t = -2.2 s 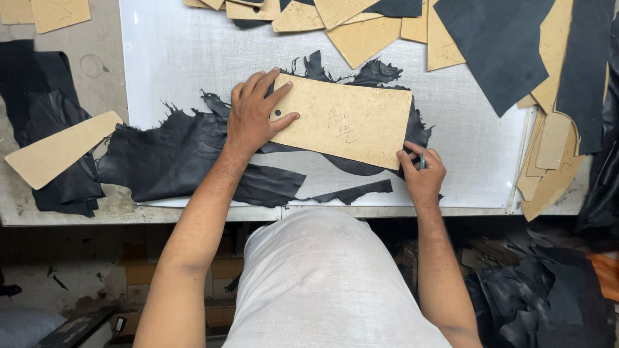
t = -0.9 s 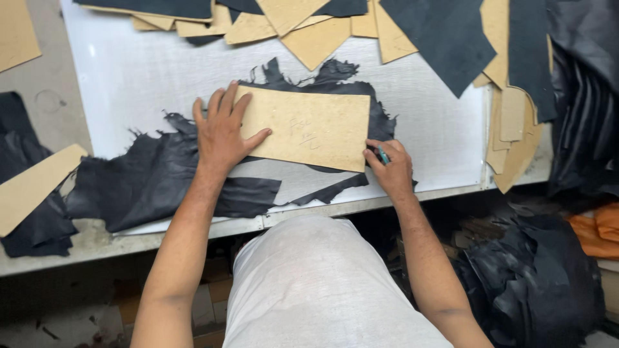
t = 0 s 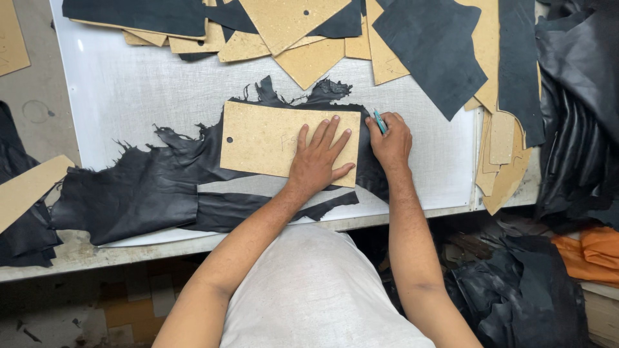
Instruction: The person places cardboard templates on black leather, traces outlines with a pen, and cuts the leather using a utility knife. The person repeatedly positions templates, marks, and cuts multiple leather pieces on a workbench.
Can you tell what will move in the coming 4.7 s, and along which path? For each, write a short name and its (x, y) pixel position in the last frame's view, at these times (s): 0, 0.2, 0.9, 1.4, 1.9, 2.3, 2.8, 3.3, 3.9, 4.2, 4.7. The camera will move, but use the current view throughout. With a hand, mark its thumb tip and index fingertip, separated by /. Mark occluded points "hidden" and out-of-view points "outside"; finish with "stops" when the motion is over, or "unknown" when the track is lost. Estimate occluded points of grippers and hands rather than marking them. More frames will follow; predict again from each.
rectangular cardboard template with hole: (290, 143) (289, 143) (291, 147) (301, 150) (298, 142) (298, 142) (298, 143) (295, 149) (296, 145) stops
teal utility knife: (379, 122) (371, 112) (408, 130) (376, 162) (371, 165) (369, 165) (369, 165) (366, 170) (369, 168) (344, 129) hidden
left hand: (353, 167)/(348, 131) (352, 168)/(348, 132) (354, 168)/(348, 134) (256, 154)/(239, 121) (254, 146)/(238, 112) (254, 146)/(237, 112) (252, 147)/(237, 114) (249, 151)/(235, 118) (251, 147)/(236, 114) (253, 146)/(241, 117) (286, 166)/(238, 119)
right hand: (369, 119)/(375, 124) (361, 114)/(370, 118) (385, 129)/(389, 127) (360, 162)/(366, 151) (356, 164)/(362, 149) (354, 165)/(362, 148) (353, 166)/(361, 149) (352, 169)/(358, 154) (355, 165)/(361, 150) (345, 134)/(341, 122) (238, 100)/(231, 95)

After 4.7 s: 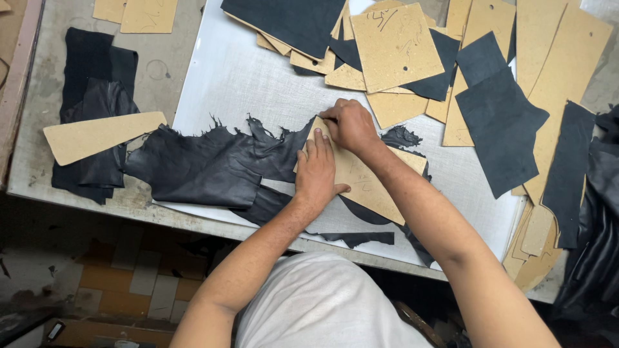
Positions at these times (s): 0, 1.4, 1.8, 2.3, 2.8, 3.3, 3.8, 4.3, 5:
rectangular cardboard template with hole: (362, 174) (353, 164) (352, 168) (350, 171) (351, 169) (354, 171) (357, 168) (356, 178) (355, 169)
teal utility knife: hidden (398, 232) (385, 225) (368, 216) (350, 207) (354, 191) (357, 173) (317, 119) (368, 124)
left hand: (347, 191)/(324, 137) (342, 189)/(334, 131) (337, 192)/(331, 132) (297, 158)/(313, 143) (309, 153)/(335, 136) (311, 164)/(340, 138) (341, 204)/(339, 183) (334, 191)/(333, 179) (336, 194)/(336, 181)
right hand: (329, 121)/(325, 115) (396, 223)/(401, 217) (411, 259)/(411, 251) (298, 189)/(298, 179) (315, 194)/(308, 183) (394, 237)/(391, 231) (354, 179)/(350, 168) (306, 163)/(297, 161) (359, 132)/(361, 121)

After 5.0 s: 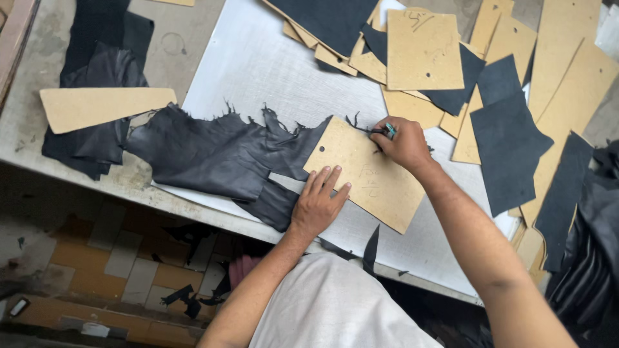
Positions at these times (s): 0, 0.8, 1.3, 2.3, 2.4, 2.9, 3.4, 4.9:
rectangular cardboard template with hole: (368, 174) (365, 178) (354, 163) (330, 87) stops
teal utility knife: (388, 130) (444, 258) (451, 281) (500, 294) (485, 296) (487, 272) (503, 255) (542, 258)
smooth black leather panel: hidden hidden (392, 206) (393, 218) (401, 227) (369, 171) (392, 196) (401, 203)
black leather panel with matte back: (509, 153) (509, 153) (509, 153) (509, 153) (509, 153) (509, 153) (509, 153) (515, 164)
left hand: (346, 197)/(347, 185) (407, 168)/(402, 156) (351, 180)/(361, 120) (419, 195)/(413, 172) (420, 210)/(413, 190) (362, 173)/(327, 138) (341, 194)/(344, 172) (363, 175)/(374, 150)
right hand: (377, 137)/(381, 126) (394, 238)/(411, 232) (411, 250)/(415, 244) (457, 244)/(464, 234) (448, 247)/(452, 238) (411, 232)/(427, 221) (439, 225)/(456, 217) (518, 209)/(518, 208)

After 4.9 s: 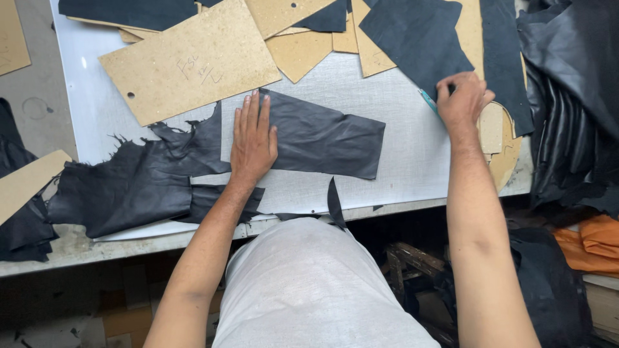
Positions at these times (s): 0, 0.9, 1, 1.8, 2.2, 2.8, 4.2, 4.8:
smooth black leather panel: (322, 136) (312, 138) (312, 138) (312, 138) (312, 138) (312, 138) (262, 167) outside
black leather panel with matte back: (418, 41) (416, 40) (415, 42) (320, 143) (320, 136) (334, 190) (275, 140) (60, 8)
narrow tapered cardboard template: (27, 181) (27, 181) (27, 181) (27, 181) (27, 181) (27, 181) (27, 181) (3, 166)
left hand: (272, 129)/(265, 100) (281, 179)/(290, 176) (284, 178)/(292, 175) (276, 139)/(273, 120) (273, 140)/(269, 116) (309, 207)/(306, 187) (179, 142)/(136, 112) outside
right hand: (445, 83)/(446, 83) (394, 66)/(399, 57) (396, 61)/(398, 56) (376, 143)/(382, 137) (360, 171)/(368, 166) (349, 193)/(343, 182) (313, 162)/(301, 128) outside

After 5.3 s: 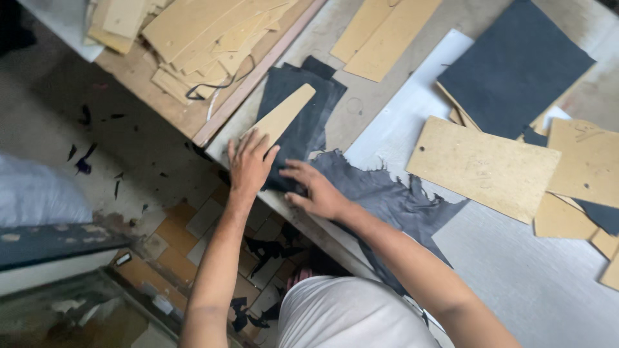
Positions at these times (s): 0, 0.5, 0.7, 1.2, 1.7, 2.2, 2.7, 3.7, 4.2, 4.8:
rectangular cardboard template with hole: (484, 168) (479, 168) (485, 148) hidden hidden hidden hidden hidden hidden hidden
ragged black leather hide: (382, 198) (382, 198) (382, 198) (373, 215) (444, 234) (529, 232) (511, 239) (530, 274) (515, 275) (577, 266)
black leather panel with matte back: (295, 126) (279, 138) stops
left hand: (271, 143)/(264, 130) (440, 131)/(434, 115) (435, 106)/(438, 105) (406, 173)/(410, 156) (549, 225)/(544, 211) (484, 204)/(482, 181) (448, 226)/(434, 222) outside outside outside
right hand: (292, 199)/(284, 174) (439, 270)/(441, 262) (441, 293)/(446, 288) (397, 288)/(411, 277) (498, 318)/(490, 312) outside outside outside outside (486, 333)/(489, 320)

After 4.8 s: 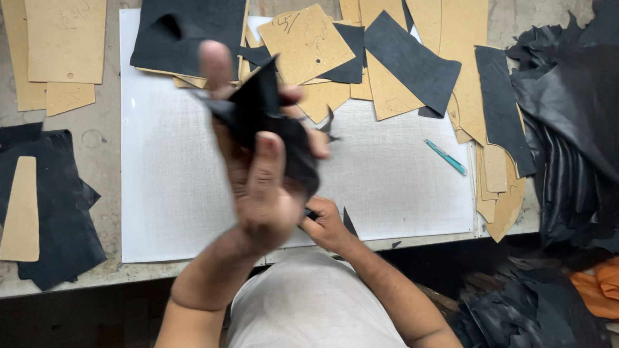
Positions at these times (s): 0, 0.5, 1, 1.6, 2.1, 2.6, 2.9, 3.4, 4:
teal utility knife: (446, 158) (446, 158) (446, 158) (446, 158) (446, 158) (446, 158) (446, 158) (441, 156) (441, 174)
ragged black leather hide: (271, 130) (347, 143) (324, 140) (319, 158) (321, 155) (318, 173) stops
left hand: (265, 136)/(215, 79) (159, 165)/(171, 152) (159, 212)/(158, 225) (192, 196)/(181, 198) (185, 208)/(170, 197) (198, 208)/(197, 199) (326, 175)/(332, 157) (388, 226)/(382, 179) (295, 124)/(273, 102)
right hand: (296, 220)/(294, 209) (373, 117)/(374, 100) (389, 172)/(403, 160) (384, 196)/(391, 195) (384, 195)/(391, 193) (389, 208)/(394, 196) (377, 227)/(387, 208) (450, 174)/(454, 163) (438, 180)/(449, 166)

